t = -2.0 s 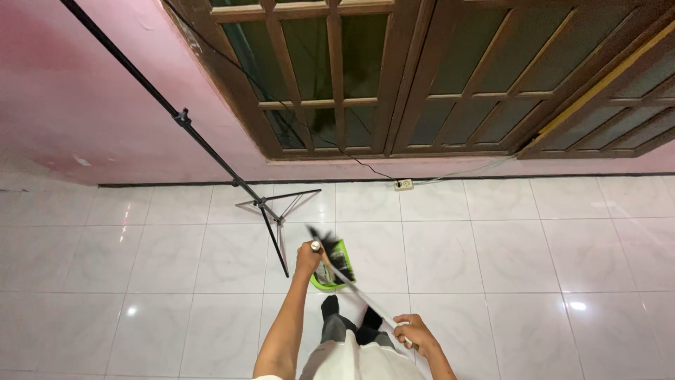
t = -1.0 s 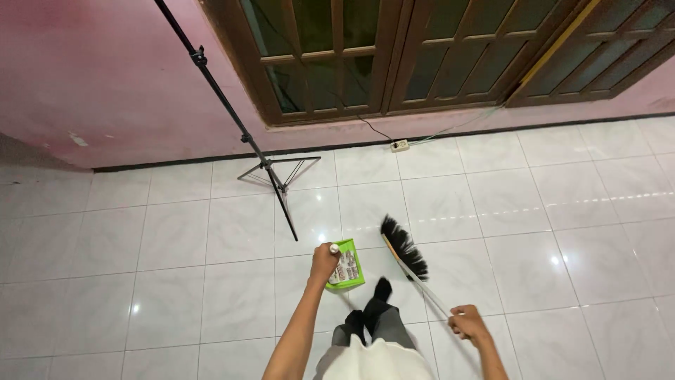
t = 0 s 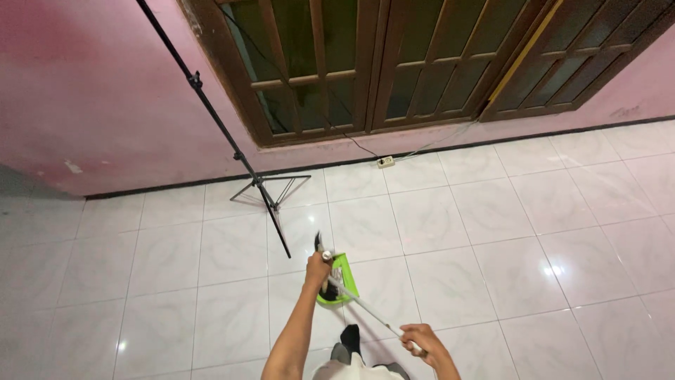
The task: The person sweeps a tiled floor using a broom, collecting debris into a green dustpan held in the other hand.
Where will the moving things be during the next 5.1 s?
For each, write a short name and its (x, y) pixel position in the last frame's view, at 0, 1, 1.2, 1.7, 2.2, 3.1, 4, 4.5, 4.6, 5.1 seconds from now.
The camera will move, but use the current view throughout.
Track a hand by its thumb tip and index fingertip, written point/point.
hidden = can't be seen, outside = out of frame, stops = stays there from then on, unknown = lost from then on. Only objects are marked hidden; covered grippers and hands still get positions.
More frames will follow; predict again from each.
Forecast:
green long-handled dustpan: (337, 281) (371, 331) (372, 333) (364, 337) (364, 340) outside outside outside stops
broom with black bristles and white handle: (344, 290) (422, 321) (443, 312) (381, 328) (407, 332) (469, 368) outside outside outside outside
left hand: (331, 258)/(328, 259) (362, 316)/(360, 317) (361, 314)/(358, 315) (358, 312)/(356, 313) (347, 336)/(346, 333) (379, 363)/(375, 363) outside outside stops
right hand: (401, 336)/(398, 327) (490, 379)/(485, 366) outside/(506, 371) outside/(424, 372) outside outside outside outside outside outside

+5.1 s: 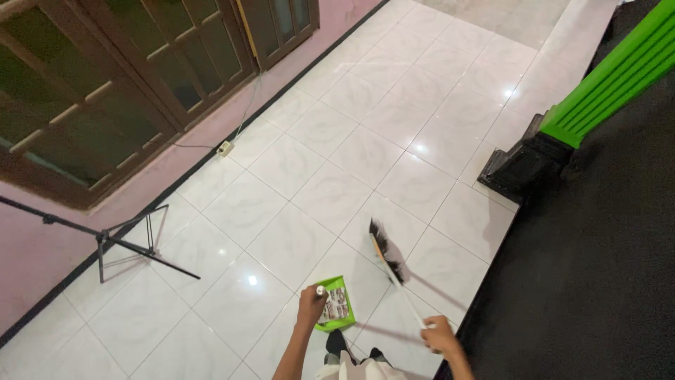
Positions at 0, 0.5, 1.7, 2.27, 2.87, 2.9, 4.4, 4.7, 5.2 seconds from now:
green long-handled dustpan: (332, 304) (342, 317) (354, 339) (361, 346) (367, 332) (368, 332) (398, 288) (404, 268) (401, 272)
broom with black bristles and white handle: (388, 266) (345, 325) (426, 311) (369, 331) (434, 344) (434, 345) (490, 274) (502, 273) (508, 267)
left hand: (326, 291)/(323, 292) (327, 302)/(324, 304) (353, 316)/(349, 318) (359, 327)/(356, 328) (367, 324)/(364, 324) (368, 322)/(366, 322) (386, 283)/(381, 285) (398, 268)/(394, 269) (388, 250)/(384, 254)
right hand: (421, 331)/(424, 320) outside/(421, 371) outside outside outside outside (520, 363)/(520, 351) (508, 325)/(508, 328) (552, 339)/(548, 335)

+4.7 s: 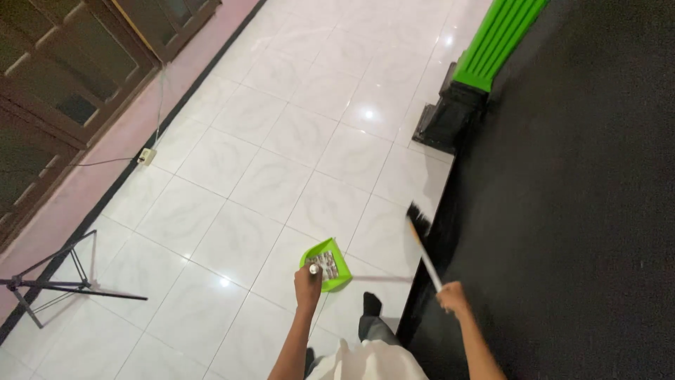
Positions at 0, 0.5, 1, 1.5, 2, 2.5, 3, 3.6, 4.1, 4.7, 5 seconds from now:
green long-handled dustpan: (326, 266) (327, 269) (331, 264) (309, 245) (274, 242) (259, 242) (255, 242) (242, 220) (246, 210) stops
broom with black bristles and white handle: (422, 243) (428, 234) (364, 259) (354, 210) (355, 215) (348, 200) (256, 251) (303, 161) (287, 169) (282, 176) (237, 204)
left hand: (319, 269)/(317, 269) (310, 251)/(307, 256) (319, 243)/(315, 246) (284, 244)/(284, 247) (252, 236)/(252, 241) (240, 226)/(237, 229) (241, 227)/(237, 232) (226, 218)/(225, 222) (225, 203)/(224, 208) (227, 203)/(225, 209) (218, 207)/(217, 212)
right hand: (434, 292)/(434, 295) (473, 294)/(470, 291) (397, 295)/(395, 294) (433, 256)/(430, 248) (390, 237)/(393, 240) (369, 235)/(370, 238) (313, 262)/(314, 259) (342, 189)/(344, 182) (358, 159)/(356, 158) (318, 188)/(319, 186) (312, 191)/(310, 191)

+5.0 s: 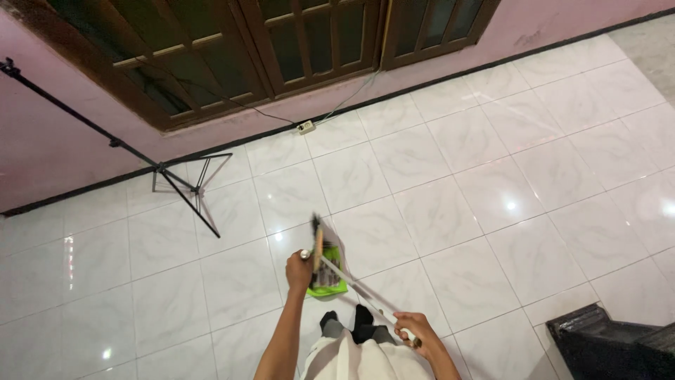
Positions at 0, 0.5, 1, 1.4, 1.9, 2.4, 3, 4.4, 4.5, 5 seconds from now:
green long-handled dustpan: (328, 273) (306, 236) (303, 223) (299, 222) (298, 209) (299, 176) (296, 168) (272, 132) stops
broom with black bristles and white handle: (328, 264) (399, 219) (381, 234) (366, 220) (318, 195) (385, 164) (370, 149) (356, 118) (349, 117) (359, 105)
left hand: (312, 255)/(308, 256) (283, 227)/(282, 229) (291, 207)/(288, 207) (302, 206)/(297, 205) (291, 193)/(290, 193) (291, 164)/(288, 165) (288, 150)/(285, 153) (258, 130)/(257, 130) (259, 126)/(258, 127) (259, 120)/(256, 123)
right hand: (398, 327)/(396, 317) (432, 298)/(435, 288) (422, 298)/(423, 293) (383, 279)/(388, 271) (382, 274)/(384, 265) (405, 212)/(410, 216) (410, 191)/(407, 193) (368, 152)/(374, 150) (364, 158)/(369, 155) (369, 141)/(375, 141)

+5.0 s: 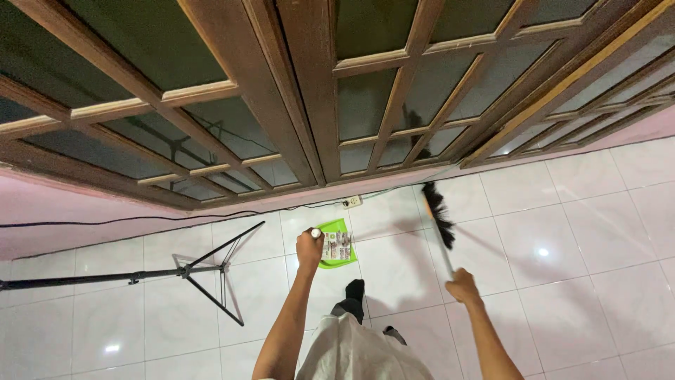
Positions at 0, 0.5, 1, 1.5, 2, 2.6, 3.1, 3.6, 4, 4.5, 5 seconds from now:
green long-handled dustpan: (334, 245) (332, 238) (363, 228) (414, 206) (419, 203) (415, 200) (420, 225) (418, 244) (414, 242) (412, 245) (424, 273)
broom with black bristles and white handle: (439, 228) (351, 262) (438, 235) (492, 208) (532, 196) (434, 223) (524, 229) (507, 247) (472, 246) (440, 265) (523, 270)
left hand: (322, 234)/(319, 235) (325, 228)/(320, 230) (350, 220)/(346, 222) (408, 195)/(401, 194) (414, 183)/(406, 180) (416, 183)/(407, 181) (410, 224)/(406, 223) (411, 226)/(406, 227) (414, 219)/(408, 217) (412, 230)/(404, 229) (418, 260)/(415, 259)
right hand: (448, 282)/(453, 278) (405, 320)/(401, 318) (512, 318)/(508, 318) (524, 253)/(525, 254) (552, 245)/(558, 248) (488, 271)/(489, 270) (560, 310)/(561, 316) (557, 311)/(557, 313) (488, 301)/(489, 301) (512, 361)/(499, 349) (532, 336)/(534, 336)

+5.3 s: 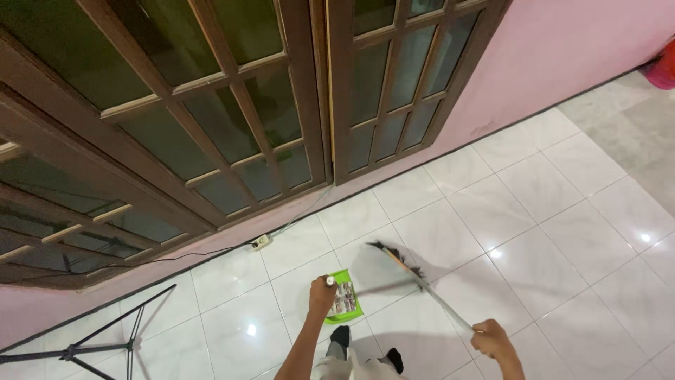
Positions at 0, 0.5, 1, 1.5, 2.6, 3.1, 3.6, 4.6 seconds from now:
green long-handled dustpan: (342, 297) (337, 299) (344, 310) (368, 331) (384, 356) (377, 355) (366, 360) outside
broom with black bristles and white handle: (411, 273) (394, 291) (358, 332) (466, 327) (406, 362) (434, 343) (385, 366) outside
left hand: (336, 281)/(333, 280) (334, 283)/(329, 278) (337, 287)/(334, 287) (360, 323)/(357, 322) (379, 329)/(375, 327) (376, 326)/(372, 323) (375, 345)/(371, 344) outside/(372, 379)
right hand: (473, 338)/(470, 341) (409, 343)/(416, 344) outside outside outside outside outside outside

